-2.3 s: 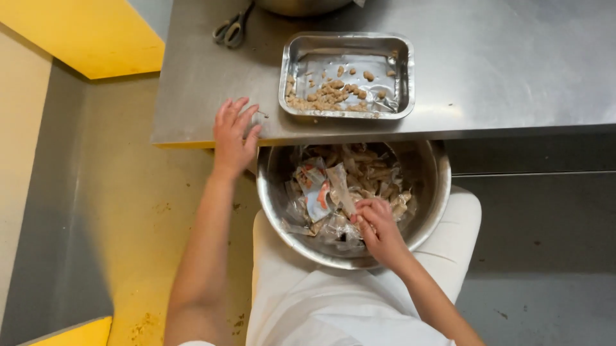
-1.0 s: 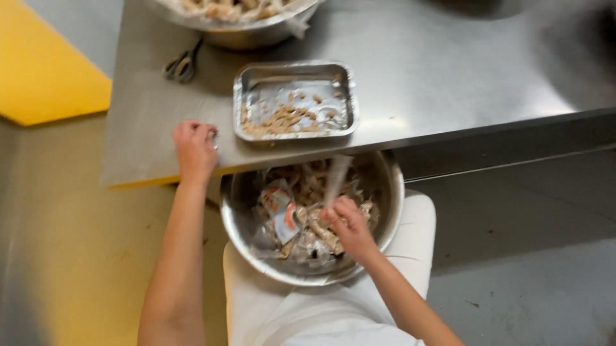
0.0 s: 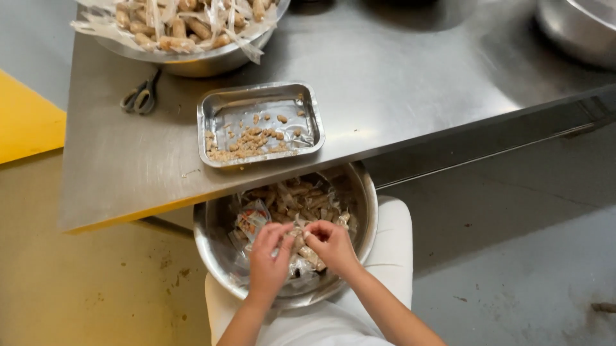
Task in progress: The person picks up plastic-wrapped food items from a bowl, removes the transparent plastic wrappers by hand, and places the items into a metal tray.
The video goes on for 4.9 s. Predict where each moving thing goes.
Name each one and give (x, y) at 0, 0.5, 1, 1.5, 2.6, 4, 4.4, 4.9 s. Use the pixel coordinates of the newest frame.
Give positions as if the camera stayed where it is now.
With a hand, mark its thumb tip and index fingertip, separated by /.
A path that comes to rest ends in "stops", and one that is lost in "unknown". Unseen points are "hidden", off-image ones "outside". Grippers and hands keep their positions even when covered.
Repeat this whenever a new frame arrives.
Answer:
plastic-wrapped sausage: (306, 246) (304, 246) (308, 260) (302, 258) (205, 78) hidden hidden hidden
plastic-wrapped sausage: hidden hidden hidden hidden hidden (297, 251) (294, 232) (290, 239)
left hand: (292, 237)/(294, 225) (297, 244)/(298, 245) (295, 257)/(297, 254) (271, 239)/(270, 237) (216, 116)/(187, 73) (218, 180)/(206, 173) (210, 192)/(212, 192) (216, 178)/(219, 171)
right hand: (306, 235)/(304, 237) (305, 242)/(300, 235) (303, 257)/(299, 252) (299, 242)/(294, 240) (302, 217)/(302, 213) (294, 245)/(292, 256) (311, 222)/(304, 224) (305, 225)/(300, 224)

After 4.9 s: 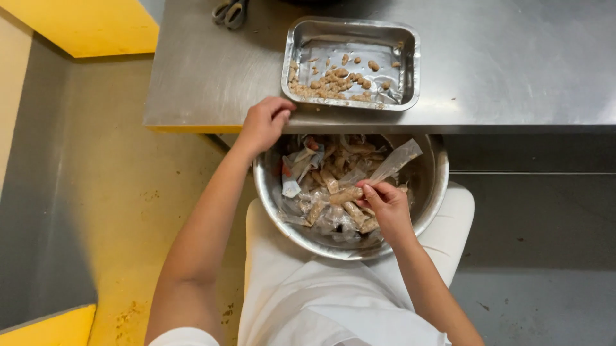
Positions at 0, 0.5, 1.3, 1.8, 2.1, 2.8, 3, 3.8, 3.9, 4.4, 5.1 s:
plastic-wrapped sausage: (346, 195) (351, 195) (361, 198) (358, 195) (352, 194) (368, 206) (350, 143) (346, 207) (355, 204) (351, 207) (352, 215)
left hand: (289, 113)/(294, 107) (280, 108)/(283, 102) (276, 124)/(278, 125) (360, 185)/(366, 182) (282, 114)/(287, 107) (362, 210)/(358, 206) (357, 153)/(357, 146) (353, 187)/(356, 194) (361, 186)/(364, 185) (345, 203)/(344, 200) (345, 182)/(347, 177)
right hand: (366, 186)/(360, 184) (368, 187)/(362, 186) (380, 181)/(372, 181) (369, 178)/(364, 177) (365, 183)/(358, 191) (365, 210)/(362, 217) (413, 205)/(402, 209) (356, 199)/(356, 194) (355, 199)/(356, 192) (353, 203)/(354, 195) (351, 197)/(346, 202)

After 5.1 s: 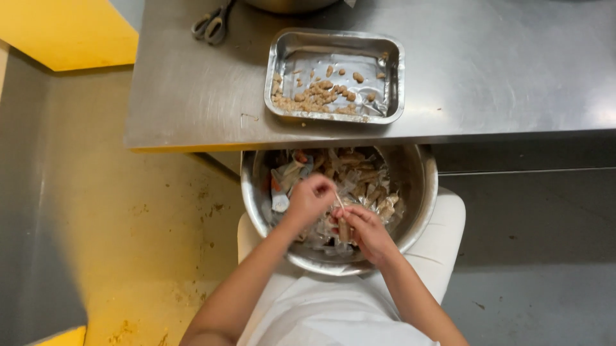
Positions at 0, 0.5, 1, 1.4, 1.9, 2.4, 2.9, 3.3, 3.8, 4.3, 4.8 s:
plastic-wrapped sausage: (344, 229) (327, 214) (314, 199) hidden hidden hidden hidden hidden hidden hidden hidden
plastic-wrapped sausage: hidden hidden hidden (337, 196) (330, 217) (342, 220) (334, 202) (346, 210) (352, 213) (350, 224) (344, 220)
white and orange cloth: (287, 180) (332, 203) (284, 178) stops
left hand: (335, 194)/(337, 190) (326, 205)/(328, 200) (325, 211)/(311, 178) (294, 65)/(276, 8) (330, 165)/(337, 181) (262, 131)/(260, 115) (284, 161)/(296, 160) (345, 197)/(341, 203) (271, 117)/(271, 109) (336, 202)/(338, 215) (338, 214)/(340, 214)
right hand: (342, 210)/(336, 215) (324, 215)/(319, 216) (329, 196)/(317, 185) (334, 186)/(329, 188) (336, 201)/(327, 208) (342, 210)/(336, 217) (350, 188)/(345, 185) (356, 188)/(353, 188) (348, 201)/(345, 205) (349, 198)/(346, 204) (342, 211)/(340, 210)

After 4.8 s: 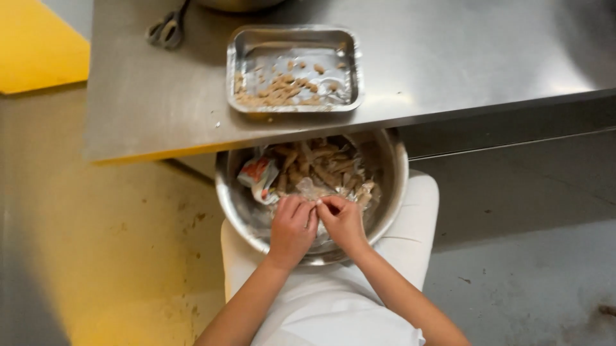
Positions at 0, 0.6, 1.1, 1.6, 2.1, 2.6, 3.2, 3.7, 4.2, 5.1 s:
plastic-wrapped sausage: (321, 211) (320, 217) (337, 224) (329, 204) (320, 182) (298, 174) (247, 41) (260, 74) stops
plastic-wrapped sausage: hidden hidden hidden hidden hidden hidden (332, 191) (318, 205) (315, 210) (325, 196)
white and orange cloth: (258, 177) (258, 177) (238, 192) (309, 216) (256, 187) stops
left hand: (313, 206)/(315, 205) (309, 215)/(311, 210) (268, 188)/(266, 183) (325, 196)/(330, 192) (313, 201)/(313, 177) (311, 181)/(312, 172) (337, 178)/(344, 174) (318, 167)/(326, 186) (307, 160)/(312, 179) (248, 153)/(253, 150)
right hand: (319, 204)/(316, 203) (315, 214)/(310, 210) (333, 209)/(328, 210) unknown

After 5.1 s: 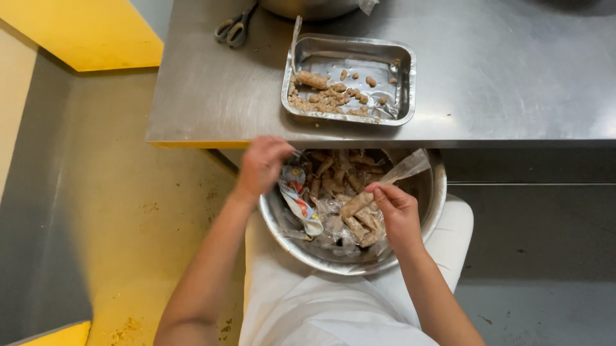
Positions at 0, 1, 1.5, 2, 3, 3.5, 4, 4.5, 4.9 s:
plastic-wrapped sausage: (357, 204) (362, 207) (372, 216) (371, 205) (361, 228) (359, 231) (353, 227) (330, 218) (369, 216)
white and orange cloth: (297, 198) (297, 198) (297, 198) (297, 198) (297, 198) (297, 198) (297, 180) (329, 205) (323, 176)
left hand: (289, 152)/(294, 150) (357, 189)/(366, 182) (365, 211)/(363, 206) (371, 209)/(369, 186) (350, 227)/(349, 225) (344, 225)/(345, 223) (316, 217)/(314, 215) (338, 202)/(341, 204) (300, 48)/(282, 33)
right hand: (374, 189)/(367, 189) (355, 200)/(349, 207) (384, 222)/(379, 228) (378, 206)/(379, 211) (355, 223)/(355, 216) (350, 227)/(349, 220) (350, 210)/(342, 214) (339, 223)/(335, 229) (371, 203)/(365, 189)

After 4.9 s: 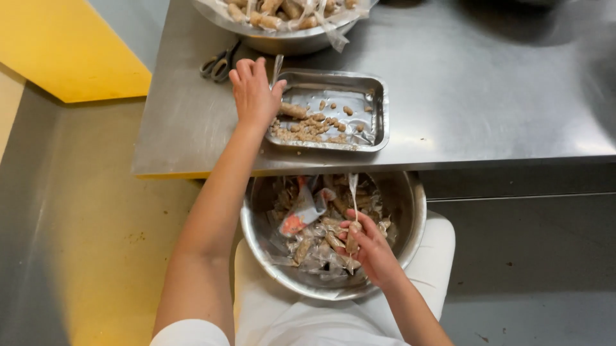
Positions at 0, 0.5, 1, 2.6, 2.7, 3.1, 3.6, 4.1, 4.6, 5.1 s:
plastic-wrapped sausage: (293, 111) (351, 174) (323, 50) hidden hidden hidden hidden hidden hidden hidden
plastic-wrapped sausage: (353, 238) (371, 181) (331, 42) hidden hidden hidden hidden hidden hidden hidden
plastic-wrapped sausage: hidden hidden hidden hidden hidden (357, 231) (363, 223) (344, 226) (329, 245) (328, 222)
left hand: (282, 81)/(265, 68) (377, 164)/(383, 166) (344, 61)/(348, 46) (345, 31)/(361, 15) (343, 192)/(351, 189) (311, 227)/(314, 219) (337, 236)/(357, 225) (343, 212)/(346, 226) (274, 168)/(269, 157) (274, 180)/(284, 177)
right hand: (354, 226)/(348, 212) (407, 170)/(376, 155) (399, 188)/(407, 164) (385, 210)/(398, 191) (378, 212)/(382, 199) (346, 244)/(348, 230) (372, 221)/(371, 215) (340, 233)/(328, 219) (329, 244)/(325, 254) (350, 213)/(345, 212)

